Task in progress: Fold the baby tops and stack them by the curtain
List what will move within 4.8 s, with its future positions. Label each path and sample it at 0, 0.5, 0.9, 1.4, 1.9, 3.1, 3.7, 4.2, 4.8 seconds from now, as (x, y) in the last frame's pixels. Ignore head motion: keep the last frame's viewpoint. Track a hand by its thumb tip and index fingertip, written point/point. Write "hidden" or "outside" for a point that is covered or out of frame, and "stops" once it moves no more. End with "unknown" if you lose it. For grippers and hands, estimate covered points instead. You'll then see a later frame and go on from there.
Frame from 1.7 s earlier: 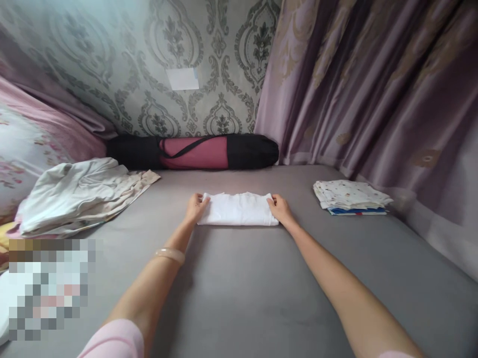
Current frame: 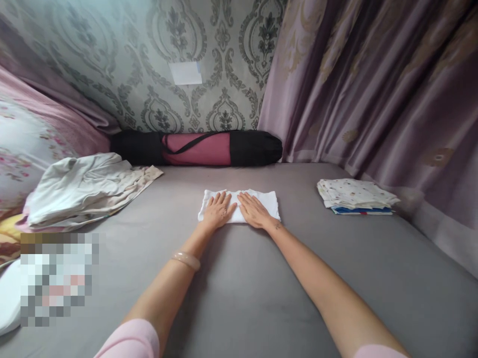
left hand: (234, 205)/(230, 195) (222, 205)/(216, 195) (219, 206)/(215, 195) (217, 206)/(214, 197) (239, 198)/(237, 186) (226, 201)/(218, 192) (219, 206)/(211, 196) (214, 197)/(213, 196) (213, 196)/(215, 191)
right hand: (241, 206)/(239, 196) (254, 203)/(256, 193) (265, 204)/(266, 194) (278, 204)/(278, 194) (246, 200)/(246, 188) (245, 201)/(247, 191) (261, 206)/(263, 195) (264, 200)/(261, 196) (265, 196)/(262, 191)

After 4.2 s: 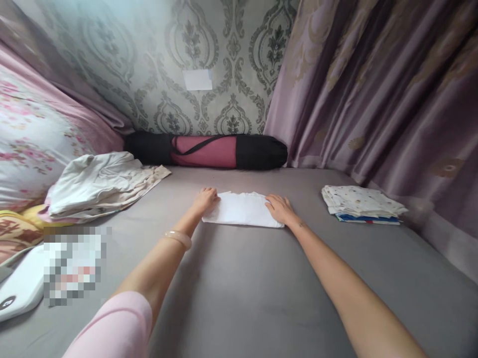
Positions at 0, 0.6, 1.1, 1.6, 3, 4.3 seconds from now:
white baby top with bear print: (243, 210) (244, 210) (244, 208) (250, 220) (246, 253) (246, 253)
left hand: (218, 198)/(217, 197) (217, 198)/(219, 193) (216, 190)/(218, 189) (212, 209)/(213, 205) (239, 244)/(231, 227) (215, 248)/(211, 228)
right hand: (268, 203)/(265, 199) (268, 199)/(266, 195) (273, 196)/(270, 195) (286, 213)/(281, 212) (245, 247)/(242, 228) (281, 238)/(282, 222)

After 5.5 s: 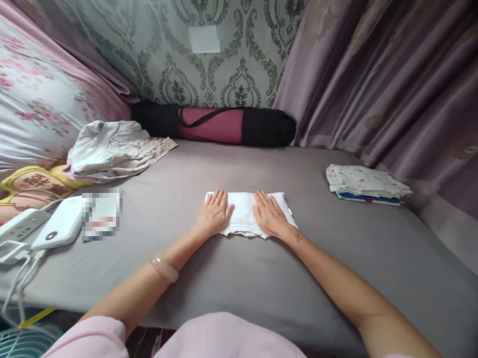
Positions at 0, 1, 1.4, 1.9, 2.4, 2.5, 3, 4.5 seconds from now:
white baby top with bear print: (244, 214) (246, 215) (248, 215) (248, 220) (298, 223) (323, 227) (402, 233) (396, 230)
left hand: (232, 205)/(226, 193) (215, 208)/(208, 195) (209, 206)/(203, 208) (218, 209)/(209, 209) (268, 199)/(256, 185) (289, 203)/(278, 190) (366, 225)/(355, 215) (349, 230)/(350, 233)
right hand: (256, 208)/(256, 195) (277, 204)/(275, 193) (288, 209)/(286, 213) (279, 211)/(280, 207) (320, 216)/(324, 213) (344, 221)/(346, 213) (457, 232)/(430, 220) (364, 214)/(372, 209)

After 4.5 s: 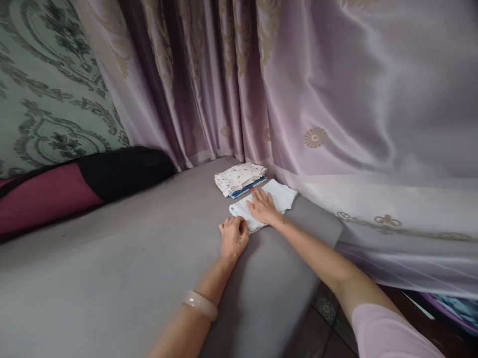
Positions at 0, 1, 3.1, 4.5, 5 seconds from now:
white baby top with bear print: (261, 205) (261, 202) hidden (197, 253) (197, 253)
left hand: (244, 223)/(246, 224) (255, 227)/(256, 223) outside unknown
right hand: (249, 201)/(253, 192) (279, 187)/(279, 186) (176, 254)/(172, 236) outside/(55, 332) outside/(48, 328)

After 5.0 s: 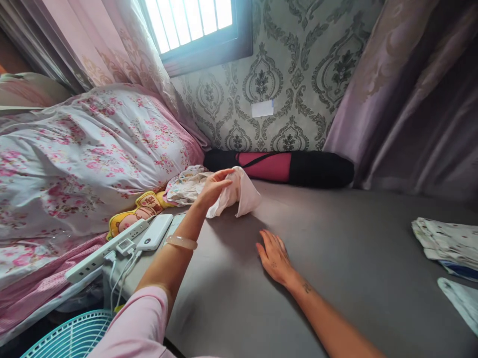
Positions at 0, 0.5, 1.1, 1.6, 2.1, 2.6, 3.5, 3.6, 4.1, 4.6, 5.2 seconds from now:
pale pink long-sleeved baby top: (235, 193) (257, 211) (289, 223) (300, 245) (296, 246) (306, 239) (313, 241) (314, 241) (299, 236) (303, 202) (304, 217)
left hand: (233, 182)/(234, 171) (278, 225)/(288, 207) (278, 211)/(278, 203) (289, 224)/(289, 222) (297, 224)/(297, 229) (273, 222)/(276, 214) (281, 235)/(280, 228) (280, 232)/(280, 229) (268, 209)/(269, 209) (271, 161)/(268, 161) (278, 165)/(275, 164)
right hand: (259, 244)/(259, 232) (276, 226)/(290, 211) (317, 214)/(308, 210) (333, 242)/(329, 233) (301, 230)/(295, 223) (323, 215)/(321, 213) (329, 214)/(328, 212) (329, 214)/(328, 213) (327, 219)/(322, 217) (348, 182)/(341, 176) (370, 186)/(353, 186)

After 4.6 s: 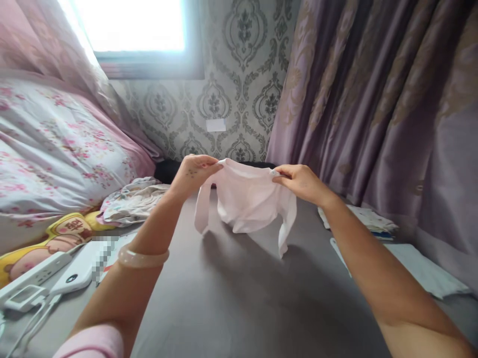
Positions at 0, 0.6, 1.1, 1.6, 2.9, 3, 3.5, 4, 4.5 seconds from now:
pale pink long-sleeved baby top: (246, 197) (247, 207) (251, 220) (247, 197) (262, 264) (253, 276) (241, 295) (243, 271) (243, 256)
right hand: (272, 180)/(269, 177) (280, 181)/(275, 183) (274, 180)/(271, 183) (267, 169)/(269, 170) (295, 176)/(295, 181) (278, 190)/(281, 196) (258, 228)/(259, 230) (258, 217)/(260, 218) (258, 210)/(259, 211)

